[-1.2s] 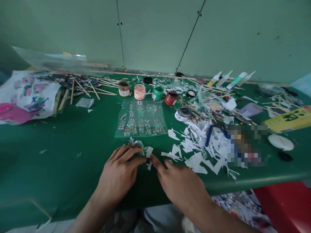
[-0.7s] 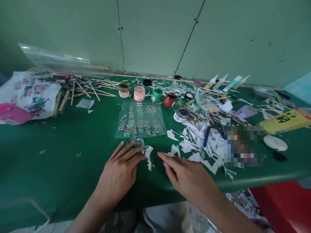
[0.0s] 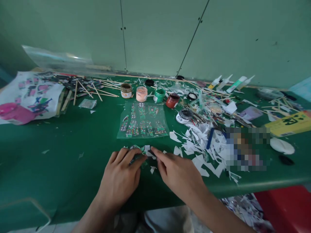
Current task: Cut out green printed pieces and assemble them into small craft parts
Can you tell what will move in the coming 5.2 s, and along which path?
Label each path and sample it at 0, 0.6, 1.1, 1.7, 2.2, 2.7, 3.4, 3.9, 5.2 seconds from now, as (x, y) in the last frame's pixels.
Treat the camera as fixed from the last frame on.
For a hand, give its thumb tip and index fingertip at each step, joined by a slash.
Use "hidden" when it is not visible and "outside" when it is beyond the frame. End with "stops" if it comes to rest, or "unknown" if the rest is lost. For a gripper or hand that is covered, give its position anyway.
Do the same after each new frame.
dark red-handled craft knife: hidden hidden hidden hidden hidden hidden hidden (150, 170) (150, 155)
right hand: (160, 161)/(150, 148) (158, 163)/(149, 149) (162, 169)/(151, 152) (164, 171)/(153, 153) (166, 159)/(153, 149) (162, 164)/(149, 154) (170, 171)/(154, 157) (154, 173)/(147, 158) (155, 154)/(157, 156)

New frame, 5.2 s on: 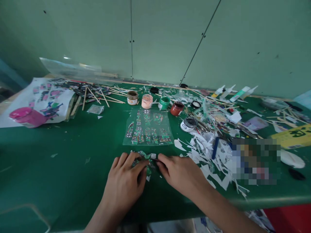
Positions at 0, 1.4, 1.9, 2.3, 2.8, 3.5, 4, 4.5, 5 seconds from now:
green printed plastic cutout: (147, 161) (149, 164) (150, 166) (152, 168) (151, 169) (150, 169) (150, 169) (150, 158) (151, 157)
dark red-handled craft knife: (156, 162) (155, 164) (156, 163) (155, 161) (155, 161) (152, 160) (155, 162) (162, 165) (160, 165)
left hand: (142, 166)/(149, 161) (146, 167)/(149, 163) (143, 166)/(149, 162) (147, 166)/(149, 163) (145, 166)/(150, 161) (144, 166)/(149, 163) (141, 166)/(149, 163) (137, 167)/(153, 167) (142, 171)/(157, 169)
right hand: (161, 162)/(162, 164) (164, 168)/(161, 168) (163, 166)/(163, 167) (162, 165)/(162, 167) (160, 165)/(161, 166) (161, 166)/(158, 166) (165, 164)/(163, 165) (164, 162)/(168, 165) (163, 164)/(169, 171)

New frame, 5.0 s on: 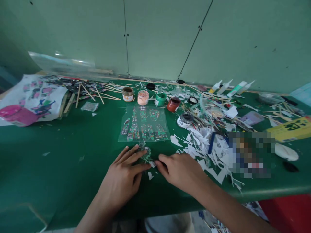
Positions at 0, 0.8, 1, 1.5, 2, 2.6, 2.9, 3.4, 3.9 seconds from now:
dark red-handled craft knife: (155, 161) hidden hidden hidden (155, 161) (157, 161) (158, 161) (157, 171) (157, 162)
left hand: (137, 167)/(152, 165) (137, 167)/(152, 167) (136, 168)/(152, 167) (136, 168)/(153, 165) (137, 168)/(153, 165) (137, 168)/(153, 165) (137, 167)/(152, 165) (139, 164)/(147, 157) (140, 164)/(141, 163)
right hand: (159, 161)/(164, 167) (157, 162)/(163, 167) (157, 162)/(163, 167) (156, 162)/(163, 167) (160, 161)/(165, 164) (161, 159)/(167, 161) (164, 161)/(168, 165) (159, 173)/(154, 160) (162, 164)/(154, 155)

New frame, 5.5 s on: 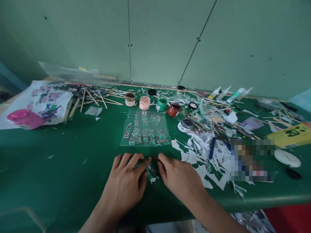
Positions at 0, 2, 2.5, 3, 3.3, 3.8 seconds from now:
green printed plastic cutout: (151, 167) (143, 167) (145, 156) (167, 107) (165, 113) (163, 118)
dark red-handled craft knife: (156, 160) hidden hidden (186, 154) stops
clear plastic sheet with colorful printed pieces: (145, 129) (145, 129) (145, 129) (153, 132) (153, 134) (153, 139)
left hand: (143, 170)/(152, 158) (139, 160)/(136, 158) (141, 155)/(140, 146) (147, 126)/(138, 110) (143, 127)/(141, 107) (139, 113)/(136, 113)
right hand: (162, 163)/(161, 163) outside/(193, 216) (166, 155)/(164, 140) (170, 109)/(171, 110) (169, 113)/(170, 116) (169, 117)/(170, 119)

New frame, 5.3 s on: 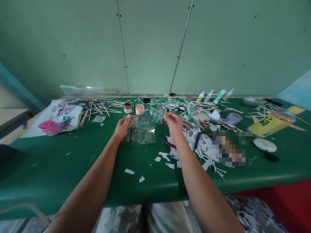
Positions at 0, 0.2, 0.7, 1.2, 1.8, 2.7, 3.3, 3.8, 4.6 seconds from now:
green printed plastic cutout: (158, 115) (160, 114) (152, 122) (147, 121) (145, 122) (144, 126) (142, 130) stops
transparent plastic film: (142, 128) (143, 126) (144, 134) (141, 122) (139, 123) (140, 126) (139, 130) stops
left hand: (132, 114)/(136, 118) (133, 116)/(132, 115) (140, 125)/(143, 117) (138, 120)/(138, 112) (139, 121)/(140, 113) (142, 122)/(141, 119) (142, 121)/(139, 118) (142, 124)/(137, 112) (142, 120)/(135, 111)
right hand: (163, 115)/(163, 117) (166, 113)/(168, 116) (155, 120)/(156, 122) (151, 120)/(151, 120) (150, 121)/(150, 120) (148, 123)/(152, 122) (146, 125)/(148, 125) (145, 125)/(146, 125) (148, 125)/(146, 122)

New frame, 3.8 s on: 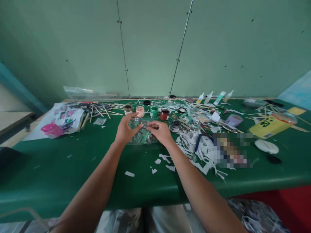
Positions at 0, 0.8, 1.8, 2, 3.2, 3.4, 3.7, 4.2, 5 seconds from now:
green printed plastic cutout: (143, 134) (143, 132) (145, 126) (147, 125) (146, 124) (145, 125) (144, 124) (146, 124) (146, 126)
transparent plastic film: (140, 131) (141, 131) (141, 122) (142, 120) (144, 121) (143, 121) (142, 121) (142, 122) (143, 129)
left hand: (142, 126)/(138, 114) (142, 122)/(135, 114) (145, 125)/(139, 120) (145, 126)/(139, 120) (147, 129)/(142, 122) (142, 121)/(138, 120) (139, 118)/(135, 120) (140, 121)/(138, 120) (144, 125)/(140, 120)
right hand: (145, 127)/(146, 127) (148, 127)/(147, 124) (148, 125)/(150, 127) (149, 125)/(151, 125) (147, 128)/(151, 128) (145, 130)/(149, 130) (146, 128)/(148, 130) (151, 120)/(152, 125) (151, 122)/(151, 125)

